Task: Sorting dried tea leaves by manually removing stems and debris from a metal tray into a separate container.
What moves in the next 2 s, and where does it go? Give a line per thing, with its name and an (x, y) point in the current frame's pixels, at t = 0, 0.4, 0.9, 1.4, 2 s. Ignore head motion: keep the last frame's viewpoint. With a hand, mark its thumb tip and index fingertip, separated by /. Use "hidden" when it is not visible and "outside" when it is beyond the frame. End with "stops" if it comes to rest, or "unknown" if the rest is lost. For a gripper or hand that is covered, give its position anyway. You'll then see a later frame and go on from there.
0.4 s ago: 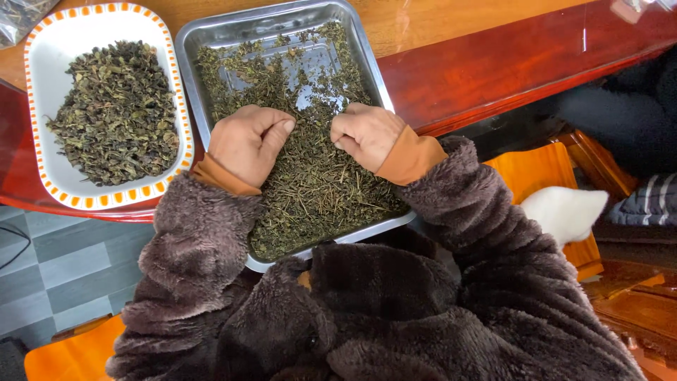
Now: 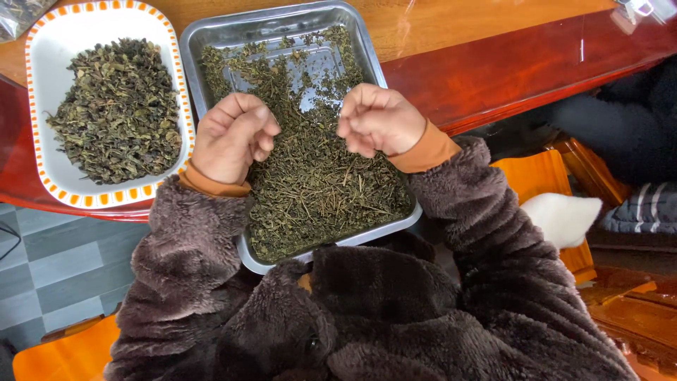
left hand: (265, 111)/(265, 112) (268, 121)/(274, 111) (304, 144)/(303, 139) (299, 131)/(299, 137) (289, 120)/(288, 126)
right hand: (350, 120)/(344, 118) (339, 139)/(337, 144) (351, 118)/(352, 126) (340, 136)/(336, 142) (327, 139)/(329, 147)

